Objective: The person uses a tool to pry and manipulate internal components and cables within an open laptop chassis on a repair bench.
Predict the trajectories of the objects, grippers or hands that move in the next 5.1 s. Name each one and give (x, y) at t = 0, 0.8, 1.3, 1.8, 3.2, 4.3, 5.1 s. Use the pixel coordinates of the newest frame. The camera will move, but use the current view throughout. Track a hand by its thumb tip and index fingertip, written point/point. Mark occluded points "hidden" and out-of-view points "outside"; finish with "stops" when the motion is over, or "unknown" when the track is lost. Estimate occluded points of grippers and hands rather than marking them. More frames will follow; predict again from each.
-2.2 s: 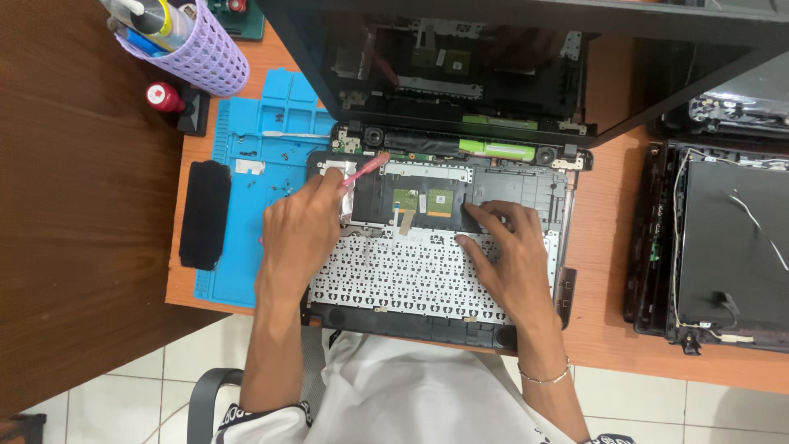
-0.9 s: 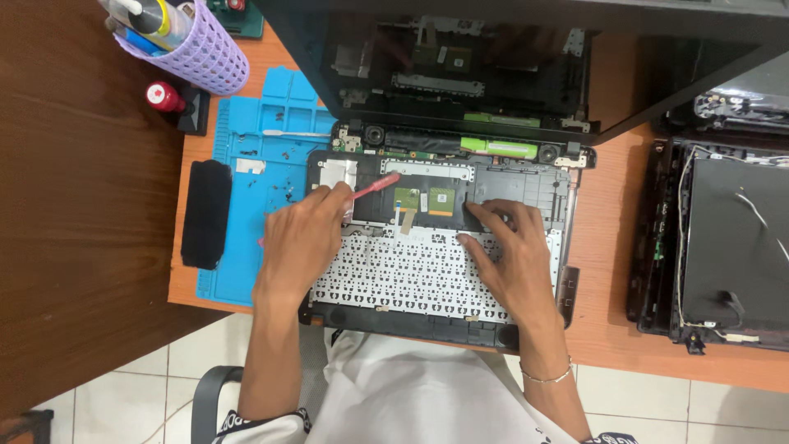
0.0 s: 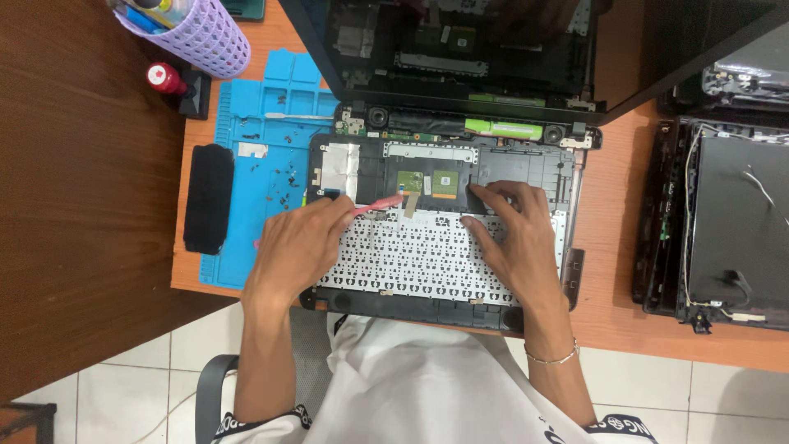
pink toothbrush: (365, 208) (385, 203) (386, 206) (397, 209) (418, 206) (443, 204) (475, 217)
left hand: (349, 214)/(344, 214) (367, 207)/(361, 211) (368, 213)/(362, 215) (376, 213)/(374, 213) (389, 219)/(399, 202) (414, 212)/(419, 208) (445, 224)/(449, 220)
right hand: (464, 221)/(474, 188) (468, 222)/(477, 186) (468, 221)/(478, 187) (467, 221)/(477, 187) (471, 222)/(479, 188) (512, 237)/(532, 196) (538, 244)/(563, 208)

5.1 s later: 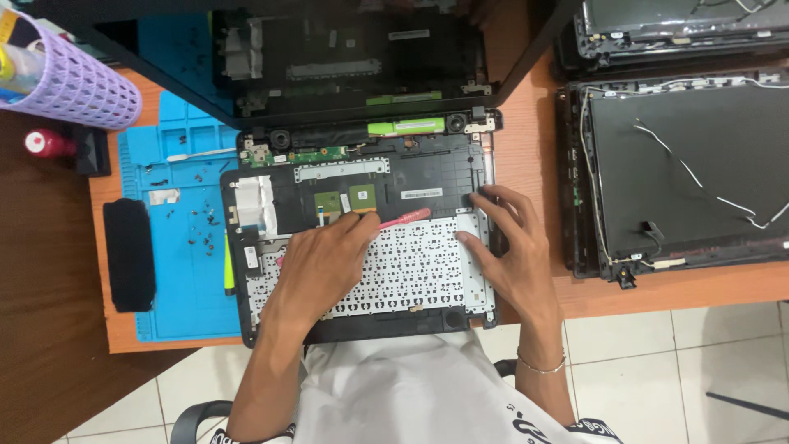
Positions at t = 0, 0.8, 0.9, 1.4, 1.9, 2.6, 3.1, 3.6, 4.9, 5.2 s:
pink toothbrush: (391, 223) (411, 218) (417, 217) (434, 189) (443, 194) (459, 191) (453, 164) (452, 169) (455, 152) (457, 155)
laptop palmrest panel with keyboard: (360, 247) (364, 235) (364, 234) (366, 233) (368, 230) stops
left hand: (363, 236)/(366, 232) (379, 227)/(383, 224) (386, 225)/(388, 225) (410, 198)/(411, 192) (424, 201)/(420, 194) (417, 194)/(432, 188) (410, 175)/(425, 162) (409, 177)/(432, 156) (412, 165)/(431, 145) (412, 171)/(430, 152)
right hand: (458, 236)/(472, 196) (469, 232)/(489, 195) (469, 233)/(491, 195) (471, 233)/(491, 196) (470, 232)/(490, 200) (472, 231)/(487, 211) stops

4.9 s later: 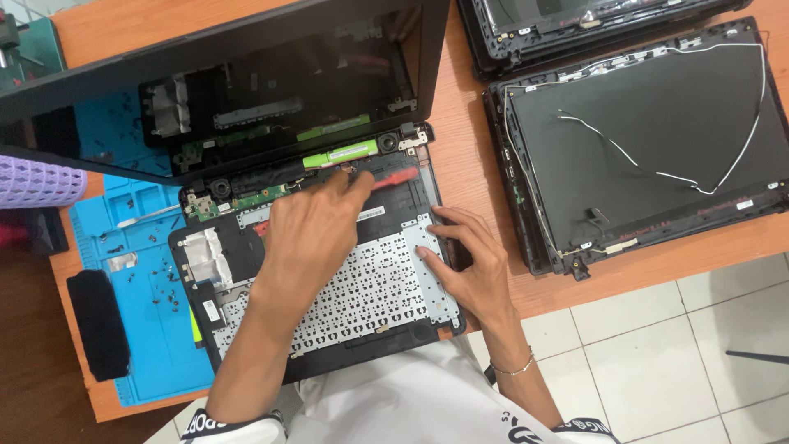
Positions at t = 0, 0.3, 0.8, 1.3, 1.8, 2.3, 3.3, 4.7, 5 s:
pink toothbrush: (382, 183) (387, 185) (388, 189) (375, 193) (384, 188) (388, 184) (388, 190) (368, 191) (363, 173)
left hand: (342, 203)/(358, 180) (345, 207)/(361, 186) (348, 205)/(366, 183) (336, 208)/(351, 191) (341, 208)/(358, 184) (349, 203)/(364, 182) (350, 206)/(363, 187) (348, 201)/(346, 191) (345, 188)/(341, 184)

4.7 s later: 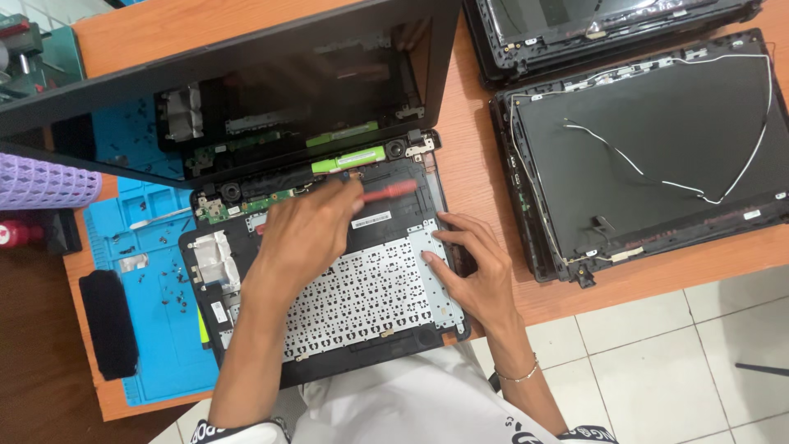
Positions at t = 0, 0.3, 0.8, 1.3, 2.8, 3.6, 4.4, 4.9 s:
pink toothbrush: (375, 195) (370, 178) (377, 184) (368, 183) (370, 176) (364, 188) (367, 201) (375, 193)
left hand: (355, 204)/(353, 195) (352, 192)/(348, 188) (359, 194)/(352, 192) (351, 198)/(349, 188) (353, 188)/(349, 185) (349, 197)/(344, 197) (352, 210)/(347, 211) (356, 200)/(356, 192)

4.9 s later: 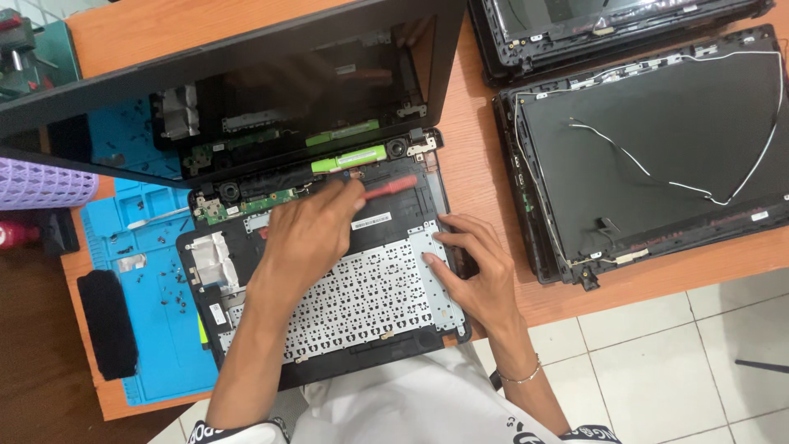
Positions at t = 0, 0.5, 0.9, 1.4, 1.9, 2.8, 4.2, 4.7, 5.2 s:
pink toothbrush: (376, 192) (376, 177) (386, 169) (388, 178) (402, 208) (404, 221) (379, 247) (391, 241) (404, 235)
left hand: (357, 200)/(357, 192) (358, 187)/(355, 186) (367, 182)/(365, 173) (366, 187)/(364, 185) (371, 220)/(377, 209) (377, 232)/(380, 222) (348, 263)/(352, 258) (363, 257)/(366, 258) (372, 255)/(380, 247)
right hand: (427, 257)/(439, 238) (429, 256)/(442, 238) (430, 255)/(441, 238) (429, 256)/(439, 239) (428, 257)/(440, 238) (427, 257)/(443, 240) (430, 254)/(445, 244) (446, 250)/(444, 238) (451, 256)/(449, 238)

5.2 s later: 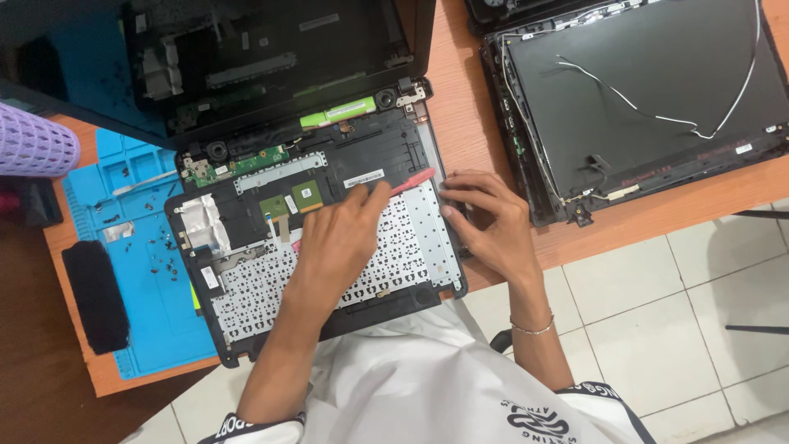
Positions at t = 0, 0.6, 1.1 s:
pink toothbrush: (398, 189) (410, 208) (411, 224)
left hand: (366, 211)/(374, 202) (374, 231)/(387, 216) (370, 245)/(382, 233)
right hand: (446, 210)/(444, 191) (451, 208)/(451, 194) (454, 191)/(443, 172)

